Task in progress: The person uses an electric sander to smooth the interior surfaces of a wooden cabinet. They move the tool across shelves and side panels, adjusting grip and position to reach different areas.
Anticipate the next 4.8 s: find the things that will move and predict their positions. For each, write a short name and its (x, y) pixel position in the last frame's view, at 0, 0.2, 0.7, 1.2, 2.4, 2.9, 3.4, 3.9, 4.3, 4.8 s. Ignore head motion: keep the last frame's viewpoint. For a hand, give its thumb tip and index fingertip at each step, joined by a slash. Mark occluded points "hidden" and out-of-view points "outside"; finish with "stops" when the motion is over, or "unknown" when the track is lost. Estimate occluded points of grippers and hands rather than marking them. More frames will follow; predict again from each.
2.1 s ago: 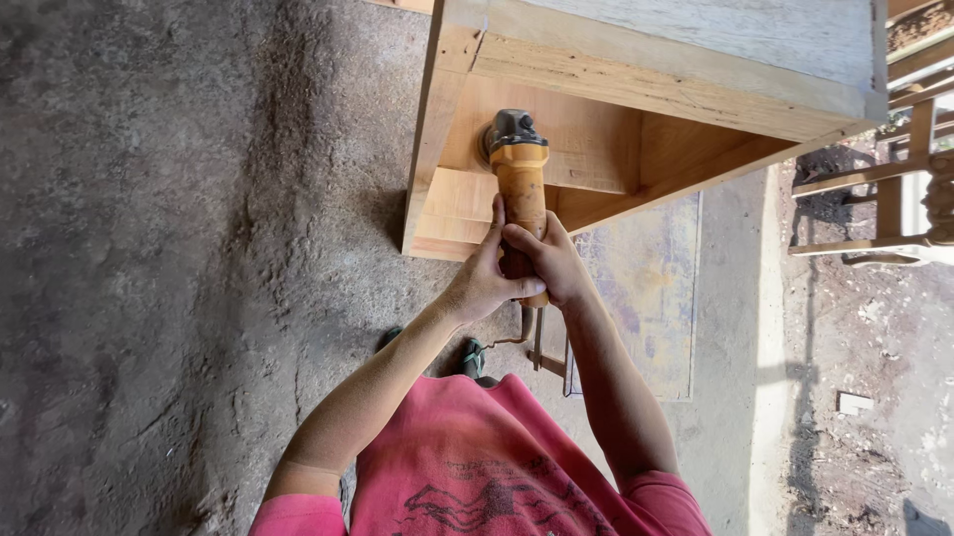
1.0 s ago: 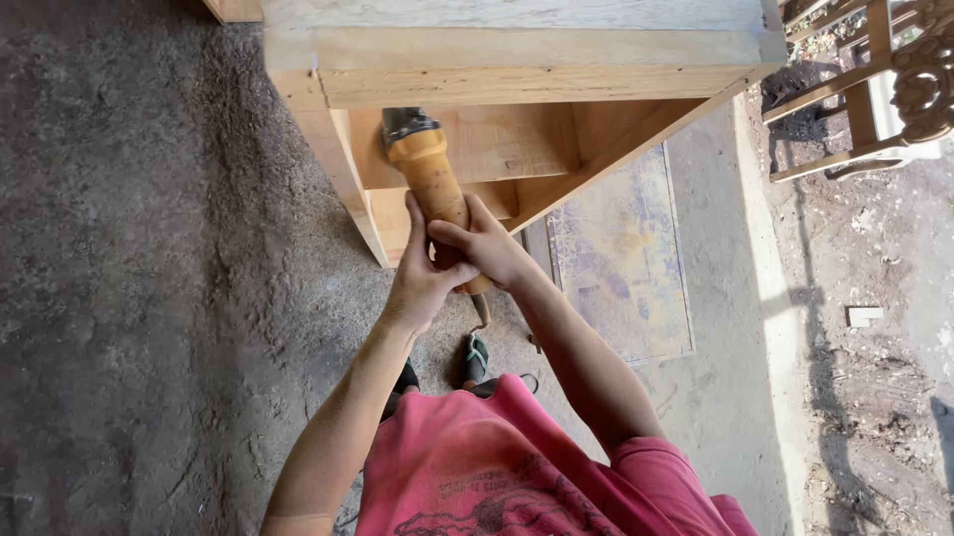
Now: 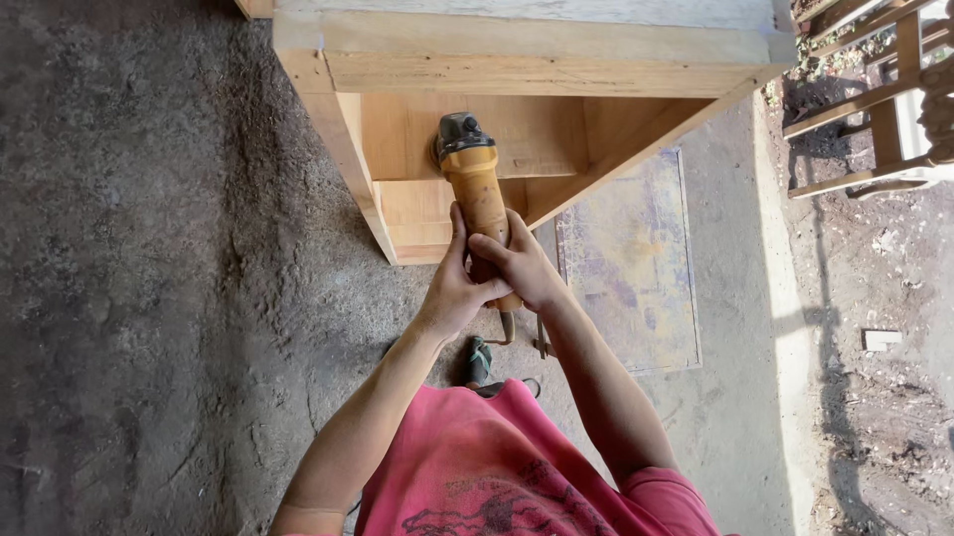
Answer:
yellow corded electric sander: (479, 203) (528, 203) (585, 204) (541, 204) (548, 207) (508, 200) (489, 202) (486, 165) (482, 180) (507, 215)
left hand: (515, 280)/(457, 205) (549, 280)/(501, 200) (596, 291)/(553, 205) (560, 281)/(514, 200) (574, 286)/(522, 207) (545, 269)/(479, 202) (534, 267)/(461, 209) (526, 220)/(459, 167) (529, 233)/(453, 181) (561, 278)/(478, 225)
right hand: (481, 236)/(487, 212) (521, 233)/(524, 212) (572, 240)/(574, 220) (530, 233)/(536, 214) (541, 239)/(546, 217) (507, 231)/(508, 211) (494, 232)/(493, 210) (486, 188)/(487, 180) (484, 205)/(481, 187) (513, 246)/(509, 219)

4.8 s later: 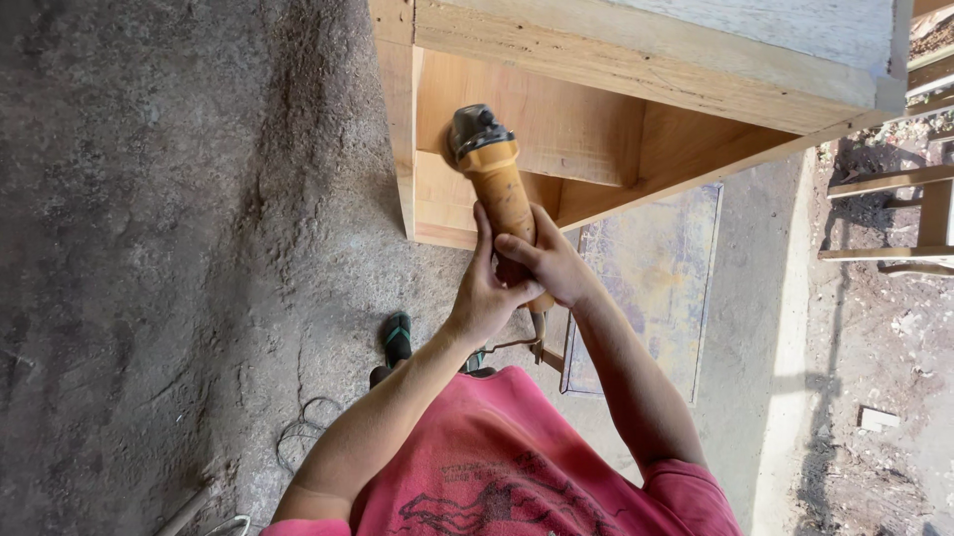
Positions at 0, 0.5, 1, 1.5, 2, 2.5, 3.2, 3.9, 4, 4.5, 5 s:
yellow corded electric sander: (504, 201) (521, 128) (508, 221) (545, 138) (500, 217) (498, 205) (528, 164) (557, 218) (535, 234) (537, 220) (527, 119)
left hand: (540, 282)/(471, 203) (550, 188)/(487, 111) (555, 296)/(481, 219) (570, 215)/(511, 137) (550, 290)/(473, 219) (551, 272)/(473, 205) (567, 240)/(500, 162) (594, 301)/(523, 215) (584, 316)/(506, 233) (584, 302)/(509, 219) (564, 191)/(497, 121)
right hand: (501, 237)/(505, 205) (510, 146)/(506, 133) (509, 255)/(512, 221) (539, 168)/(538, 155) (506, 251)/(505, 218) (507, 233)/(503, 198) (532, 195)/(530, 168) (555, 254)/(553, 214) (541, 271)/(539, 228) (542, 259)/(537, 217) (531, 147)/(523, 130)

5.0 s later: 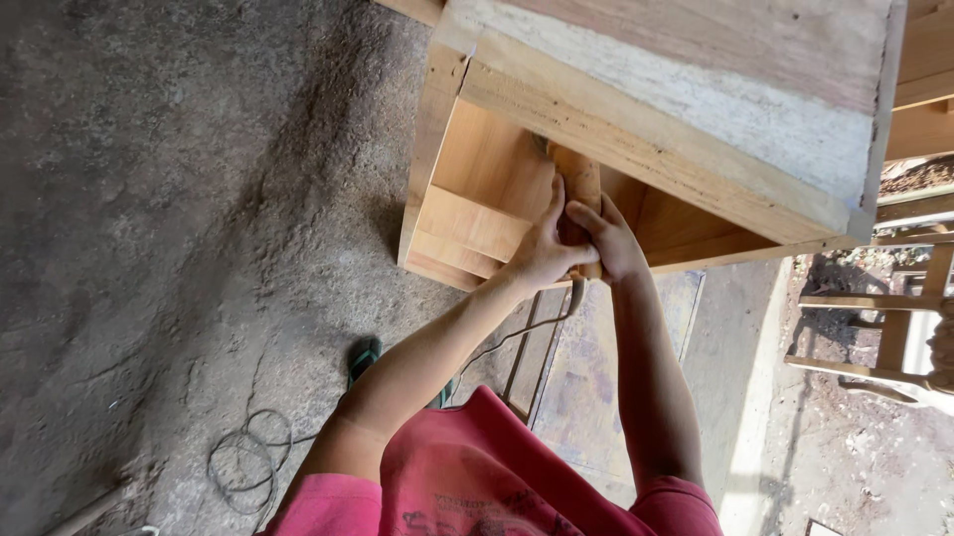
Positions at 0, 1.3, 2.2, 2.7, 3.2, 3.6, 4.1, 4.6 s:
yellow corded electric sander: (578, 182) (542, 204) (552, 324) (567, 334) (582, 309) (595, 307) (553, 350) (594, 365)
left hand: (595, 253)/(550, 174) (566, 221)/(544, 169) (549, 408)/(527, 312) (549, 414)/(538, 319) (549, 382)/(563, 293) (561, 371)/(580, 293) (558, 367)/(565, 343) (548, 407)/(574, 357)
right hand: (575, 206)/(569, 189) (541, 177)/(534, 184) (532, 350)/(546, 322) (542, 364)/(558, 335) (556, 325)/(569, 316) (566, 313)/(578, 311) (594, 329)/(597, 324) (576, 363)/(588, 358)

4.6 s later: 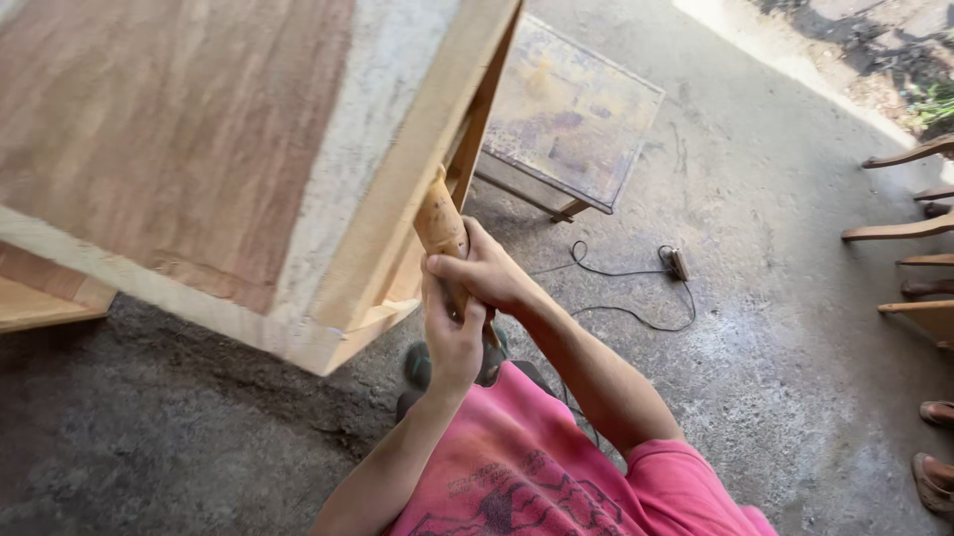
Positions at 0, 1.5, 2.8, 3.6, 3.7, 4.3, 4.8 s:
yellow corded electric sander: (441, 232) (480, 217) (499, 205) (484, 212) (481, 202) (513, 212) (513, 233)
left hand: (479, 296)/(433, 252) (296, 291)/(210, 293) (361, 284)/(274, 272) (368, 300)/(274, 312) (367, 303)/(270, 313) (369, 301)/(278, 314) (370, 301)/(278, 313)
right hand: (433, 264)/(439, 224) (502, 256)/(485, 226) (517, 237)/(505, 207) (492, 244)/(486, 208) (488, 234)/(483, 200) (529, 251)/(522, 217) (533, 266)/(523, 231)

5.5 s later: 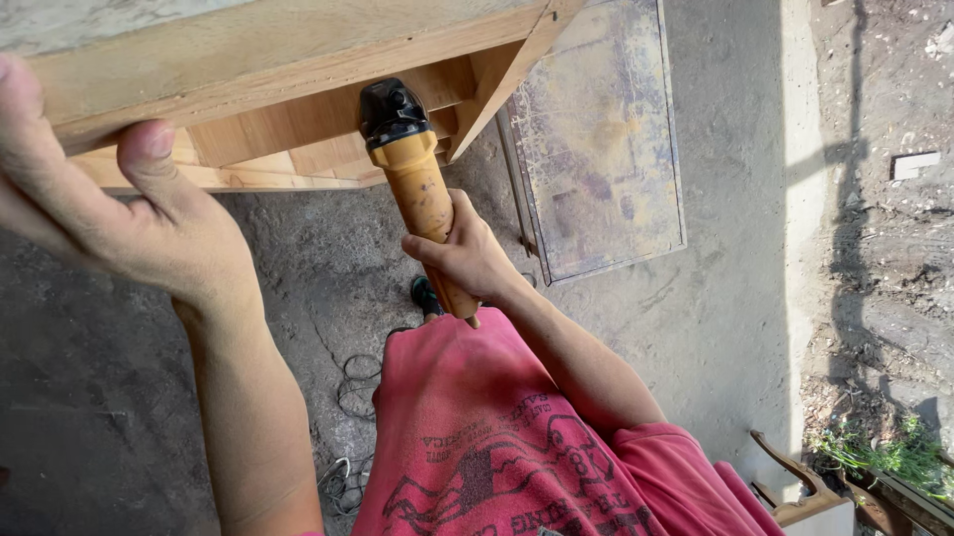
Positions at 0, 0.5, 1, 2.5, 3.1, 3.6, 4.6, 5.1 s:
yellow corded electric sander: (420, 197) (418, 173) (438, 165) (344, 119) (394, 156) (379, 95) (371, 82) (407, 95)
left hand: (167, 156)/(25, 80) (162, 151)/(15, 81) (174, 146)/(45, 87) (166, 153)/(37, 104) (181, 164)/(50, 102) (172, 161)/(37, 103) (172, 140)/(41, 71) (187, 155)/(62, 85)
right hand: (413, 239)/(439, 200) (401, 208)/(428, 177) (416, 194)/(440, 164) (317, 49)/(335, 49) (370, 187)/(399, 149) (358, 36)/(372, 29) (353, 4)/outside (374, 104)/(408, 73)

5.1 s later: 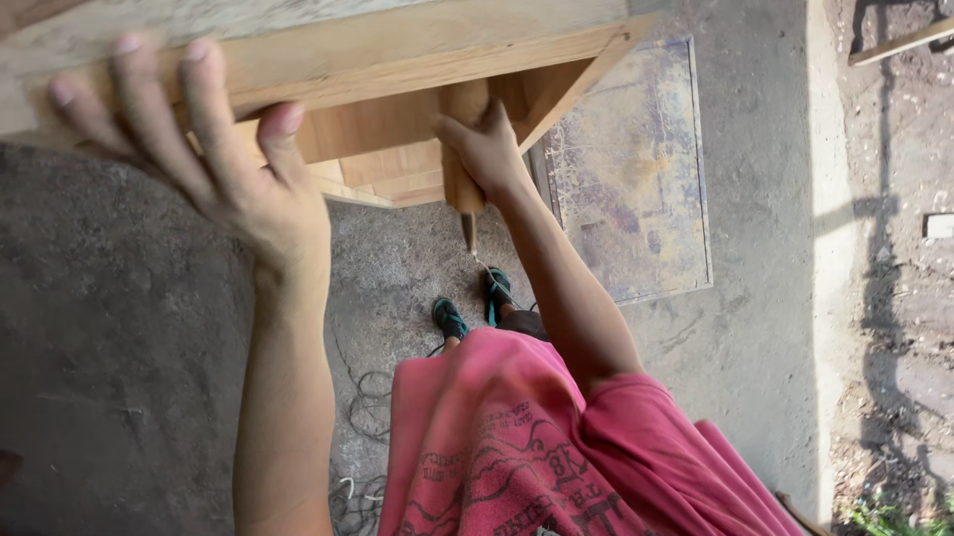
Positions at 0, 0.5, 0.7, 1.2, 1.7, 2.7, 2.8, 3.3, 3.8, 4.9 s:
yellow corded electric sander: (464, 116) (398, 197) (381, 132) (384, 122) (420, 294) (428, 270) (415, 255) (363, 192) (317, 166) (316, 164)
left hand: (292, 124)/(208, 50) (270, 140)/(198, 71) (265, 129)/(201, 72) (263, 120)/(187, 64) (205, 111)/(137, 36) (443, 292)/(435, 268) (427, 273)/(417, 249) (376, 204)/(353, 190) (323, 173)/(307, 162) (326, 172)/(308, 167)
right hand: (435, 119)/(465, 99) (381, 230)/(407, 195) (354, 144)/(373, 141) (357, 134)/(373, 114) (420, 345)/(426, 293) (433, 308)/(432, 267) (417, 288)/(419, 248) (368, 228)/(368, 196) (329, 197)/(330, 171) (323, 201)/(324, 169)

